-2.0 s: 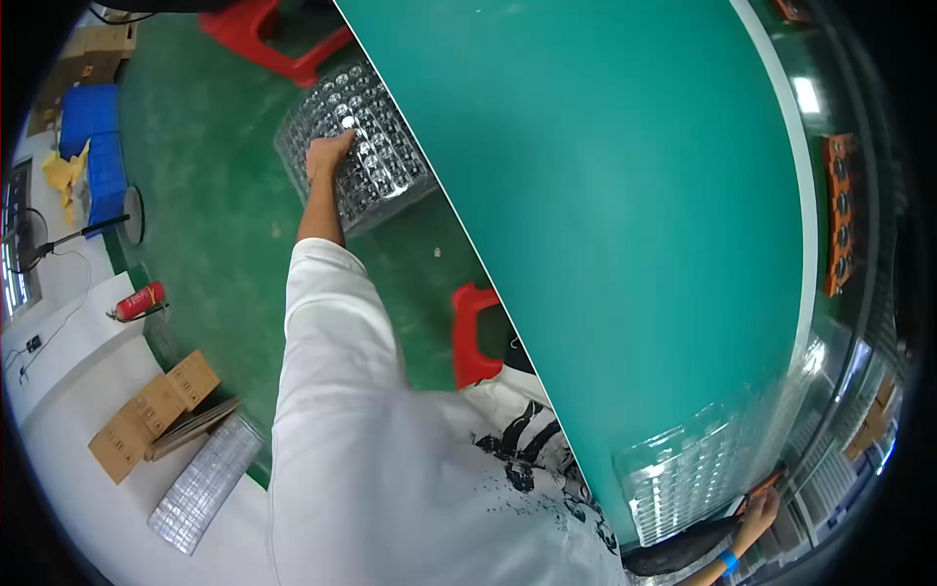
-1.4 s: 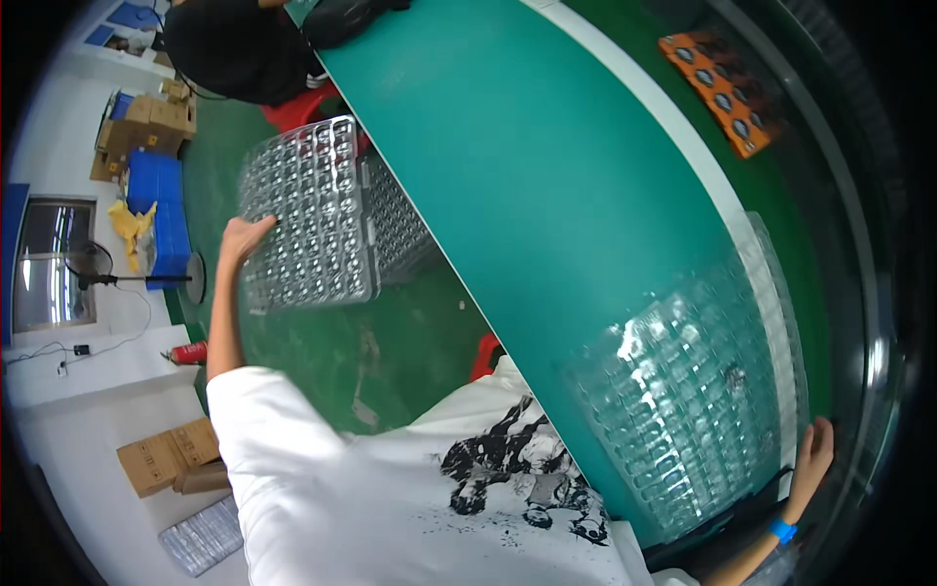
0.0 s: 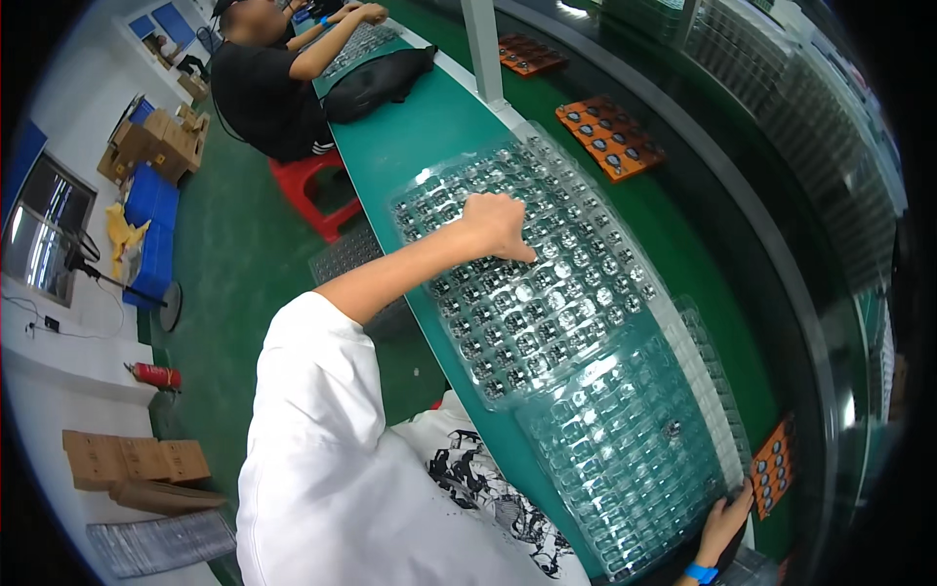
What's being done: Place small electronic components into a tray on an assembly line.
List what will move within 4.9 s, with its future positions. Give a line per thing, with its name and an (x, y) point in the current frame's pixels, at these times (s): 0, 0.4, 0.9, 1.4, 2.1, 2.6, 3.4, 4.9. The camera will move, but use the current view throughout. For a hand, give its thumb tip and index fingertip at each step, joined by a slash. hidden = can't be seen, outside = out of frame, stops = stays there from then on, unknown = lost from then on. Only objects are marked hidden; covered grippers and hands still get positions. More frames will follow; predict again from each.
clear plastic tray full of components: (520, 267) (546, 272) stops
small round electronic component: hidden hidden hidden hidden hidden hidden (736, 496) (767, 408)
small round electronic component: hidden hidden hidden hidden hidden hidden (630, 403) (745, 353)
left hand: (526, 257)/(497, 235) (513, 254)/(485, 235) (526, 227)/(529, 198) (388, 155)/(398, 139) (659, 444)/(670, 436) (654, 440)/(662, 437) (643, 401)/(649, 392) (763, 342)/(753, 347)
right hand: (725, 503)/(748, 476) (734, 510)/(755, 487) (740, 492)/(749, 482) (721, 502)/(728, 492) (733, 503)/(736, 498) (730, 501)/(732, 496) (734, 502)/(734, 499) (763, 414)/(766, 414)

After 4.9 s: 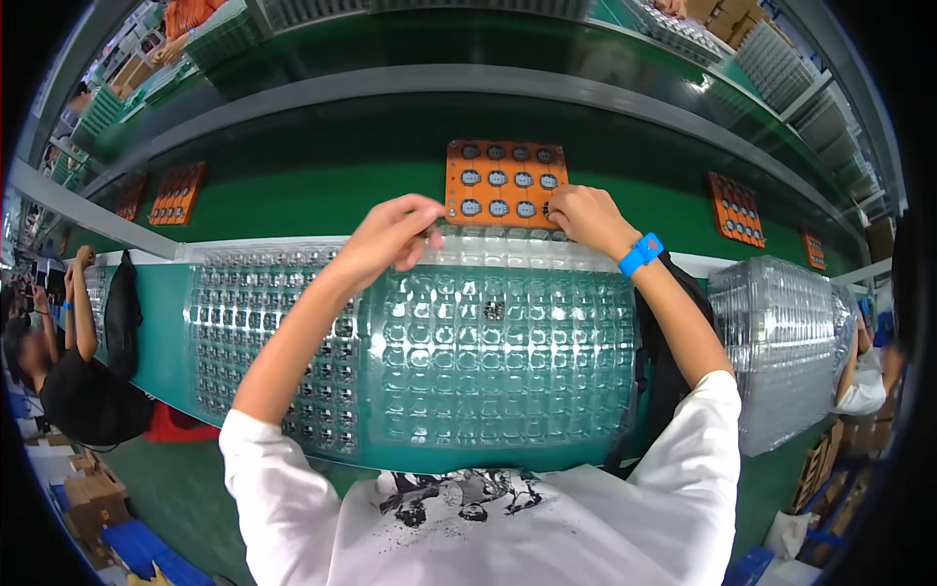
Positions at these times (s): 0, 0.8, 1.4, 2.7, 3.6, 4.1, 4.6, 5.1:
orange twelve-slot fixture board: (507, 183) (465, 179) (440, 175) (369, 172) (369, 172) (372, 181) (448, 175) (455, 179)
small round electronic component: (495, 311) (495, 311) (495, 311) (495, 311) (495, 311) (482, 306) (518, 208) (486, 175)
small round electronic component: (550, 211) hidden hidden hidden hidden (400, 204) (487, 198) hidden
small round electronic component: (435, 229) (431, 173) (416, 184) (369, 206) (344, 207) (321, 214) (414, 205) hidden
small round electronic component: hidden hidden hidden hidden (391, 209) (371, 210) (471, 205) (494, 206)
left hand: (431, 208)/(444, 213) (431, 182)/(442, 163) (402, 192)/(422, 182) (370, 201)/(366, 198) (336, 213)/(339, 206) (329, 164)/(320, 164) (417, 159)/(405, 152) (437, 169)/(423, 157)
right hand: (552, 218)/(557, 214) (496, 192)/(503, 188) (471, 212)/(473, 205) (427, 209)/(434, 210) (395, 210)/(404, 206) (499, 332)/(501, 323) (527, 215)/(534, 213) (492, 182)/(499, 179)

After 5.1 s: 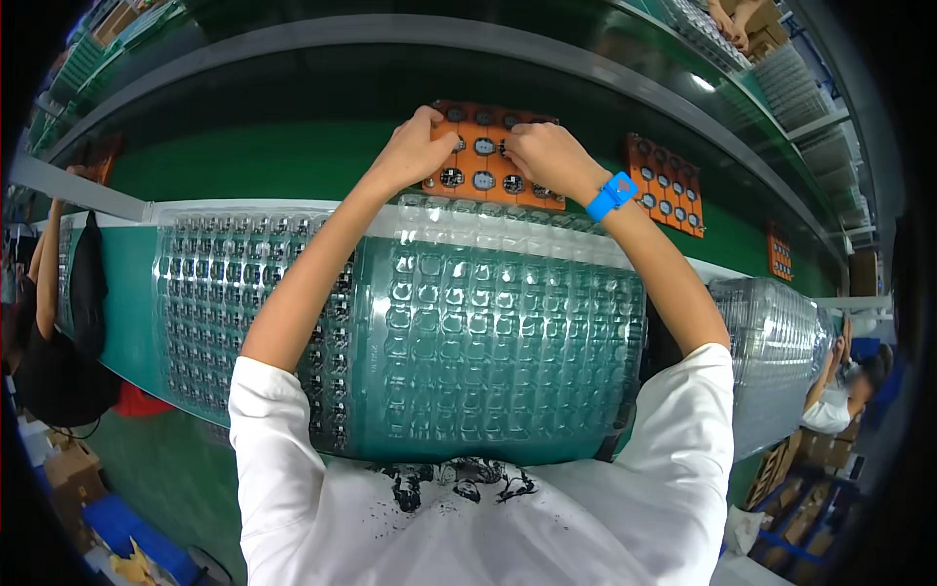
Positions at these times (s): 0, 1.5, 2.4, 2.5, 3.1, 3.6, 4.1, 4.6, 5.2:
nearly empty clear plastic tray: (501, 322) (501, 322) (501, 322) (501, 322) (501, 322) (502, 341) (777, 364) (775, 373) (771, 365)
orange twelve-slot fixture board: (495, 154) (372, 144) (372, 144) (372, 144) (372, 144) (372, 144) (372, 144) (372, 144) (299, 124)
small round electronic component: (508, 148) (486, 140) (440, 136) (439, 136) (412, 141) stops
small round electronic component: (514, 183) (377, 177) stops
small round electronic component: hidden (461, 136) (383, 141) stops
left hand: (454, 134)/(436, 118) (451, 140)/(450, 137) (368, 172)/(371, 154) (352, 185)/(355, 167) (278, 340)/(280, 320) (368, 340)/(374, 321) (546, 467)/(574, 400) (245, 158)/(243, 131) (253, 119)/(258, 124)
right hand: (513, 156)/(520, 154) (489, 147)/(493, 146) (456, 145)/(452, 141) (455, 141)/(450, 136) (477, 177)/(489, 160) (490, 220)/(493, 207) (824, 234)/(826, 219) (768, 367)/(787, 355) (776, 370)/(790, 355)

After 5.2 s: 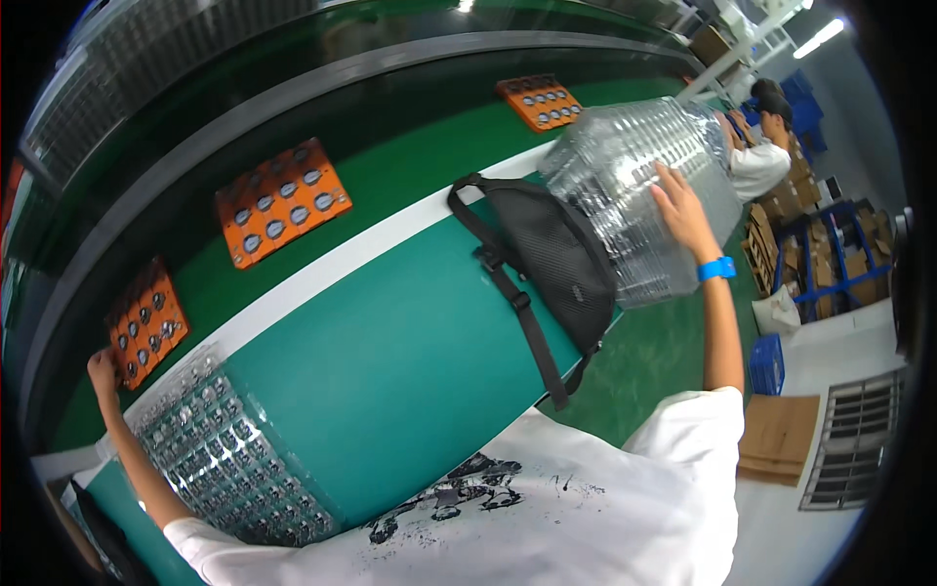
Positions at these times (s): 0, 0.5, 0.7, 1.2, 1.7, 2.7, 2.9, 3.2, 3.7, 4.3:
orange twelve-slot fixture board: (145, 322) (151, 321) (155, 334) (147, 324) (140, 324) (378, 324) (389, 330) stops
small round electronic component: (158, 300) (158, 300) (158, 300) (164, 303) (156, 304) (417, 298) (430, 305) stops
small round electronic component: (168, 328) (168, 328) (168, 328) (174, 331) (164, 330) (433, 338) (448, 342) stops
small round electronic component: (132, 369) (132, 369) (132, 369) hidden hidden (358, 384) (370, 389) (370, 393) (452, 362) (452, 362)
small round electronic component: (155, 343) (155, 343) (155, 343) (160, 343) (150, 343) (412, 352) (424, 358) (425, 362) (499, 329) (499, 329)
small round electronic component: (145, 315) (145, 315) (145, 315) (152, 317) (145, 317) (388, 315) (403, 322) stops
left hand: (123, 337)/(130, 337) (130, 316)/(133, 328) (127, 337)/(126, 344) (120, 329)/(125, 339) (115, 335)/(117, 339) (334, 389)/(322, 360) (354, 394)/(337, 366) (351, 398)/(339, 373) (350, 402)/(340, 376) (353, 405)/(345, 377)
right hand: (663, 189)/(667, 162) (598, 125)/(607, 95) (358, 165)/(346, 139) (161, 271)/(160, 274) (150, 267)/(148, 276) (434, 256)/(412, 264) (441, 268)/(434, 280) (439, 273)/(461, 280) (468, 356)/(462, 346) (479, 353)/(469, 347)

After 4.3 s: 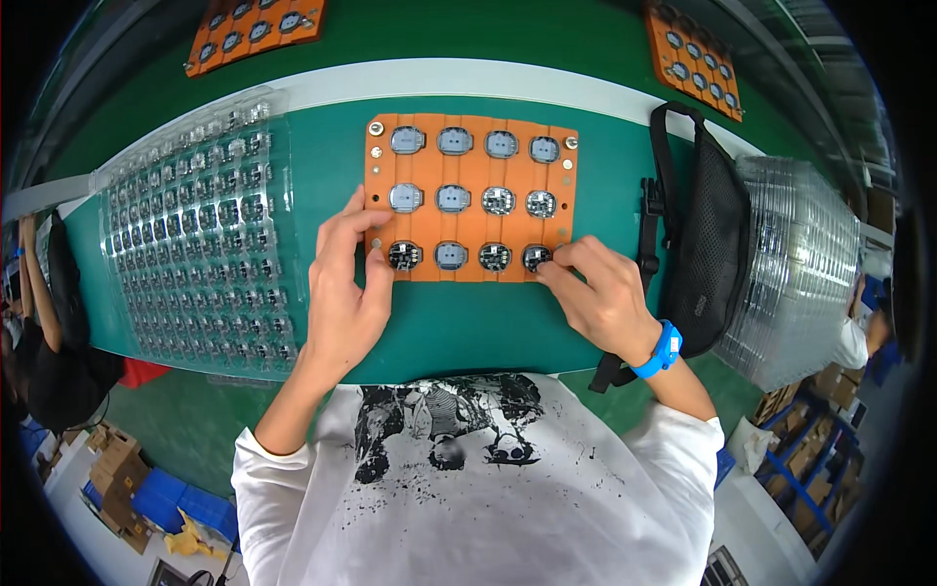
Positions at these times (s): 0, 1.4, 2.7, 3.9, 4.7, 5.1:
clear plastic tray full of components: (201, 242) (198, 242) (295, 210) stops
orange twelve-slot fixture board: (473, 199) (573, 217) (587, 224) stops
small round electronic component: (536, 258) (642, 285) stops
small round electronic component: hidden hidden hidden (418, 86) (618, 170) (609, 173)
small round electronic component: hidden hidden hidden hidden (380, 53) (374, 88)
left hand: (372, 255)/(382, 216) (104, 290)/(107, 282) (324, 70)/(336, 54) (524, 174)/(535, 159) (374, 51)/(379, 37) (371, 62)/(369, 53)
right hand: (553, 280)/(551, 269) (651, 210)/(654, 208) (577, 157)/(577, 148) (431, 84)/(433, 74) (635, 191)/(634, 180) (630, 196)/(627, 182)

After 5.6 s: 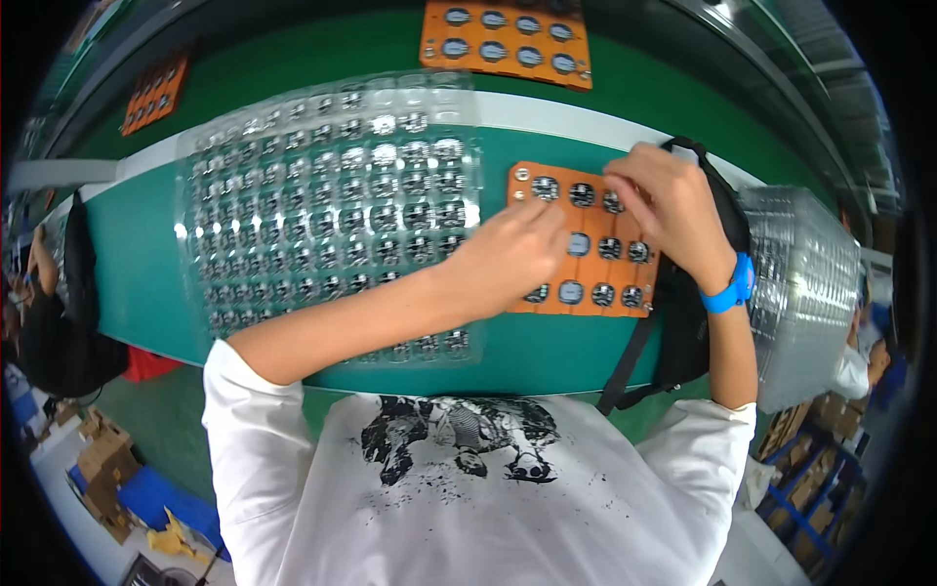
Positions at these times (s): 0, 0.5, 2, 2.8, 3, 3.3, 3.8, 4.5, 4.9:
orange twelve-slot fixture board: (587, 243) (587, 243) (587, 243) (587, 243) (587, 243) (587, 243) (594, 238) (599, 129) (590, 49)
small round electronic component: (640, 252) hidden hidden hidden hidden hidden (640, 251) (649, 145) (641, 62)
small round electronic component: (632, 296) (632, 296) (632, 296) hidden hidden hidden (632, 299) (648, 187) (640, 96)
small round electronic component: (603, 294) (603, 294) (603, 294) hidden hidden hidden (605, 290) (611, 179) (607, 85)
small round electronic component: (611, 248) (611, 248) hidden hidden hidden hidden (612, 243) (613, 135) (608, 51)
small round electronic component: (545, 189) (545, 189) (545, 189) (545, 189) (545, 189) (545, 189) (548, 187) (541, 77) (544, 3)
small round electronic component: (581, 195) (581, 195) (581, 195) (581, 195) (581, 195) (581, 195) (584, 194) (579, 85) (576, 12)
small round electronic component: (613, 202) (613, 202) (613, 202) (613, 202) (613, 202) (613, 202) (617, 200) (610, 93) (604, 21)
small round electronic component: hidden (442, 139) hidden (647, 208) (647, 208) (647, 208) (646, 208) (643, 102) (634, 33)
small round electronic component: hidden hidden (482, 166) (575, 240) (581, 240) (583, 240) (583, 235) (567, 123) (568, 40)
small round electronic component: hidden hidden (486, 251) hidden hidden hidden hidden (568, 169) (569, 73)
left hand: (529, 261)/(544, 243) (530, 264)/(546, 250) (470, 259)/(479, 243) (557, 315)/(563, 297) (563, 314)/(567, 298) (578, 309)/(575, 291) (558, 281)/(569, 254) (541, 189)/(565, 114) (545, 89)/(557, 27)
right hand: (614, 186)/(612, 176) (474, 145)/(484, 138) (509, 178)/(519, 169) (591, 263)/(591, 254) (594, 264)/(593, 252) (609, 271)/(607, 252) (630, 325)/(676, 247) (618, 202)/(665, 141) (612, 109)/(648, 64)

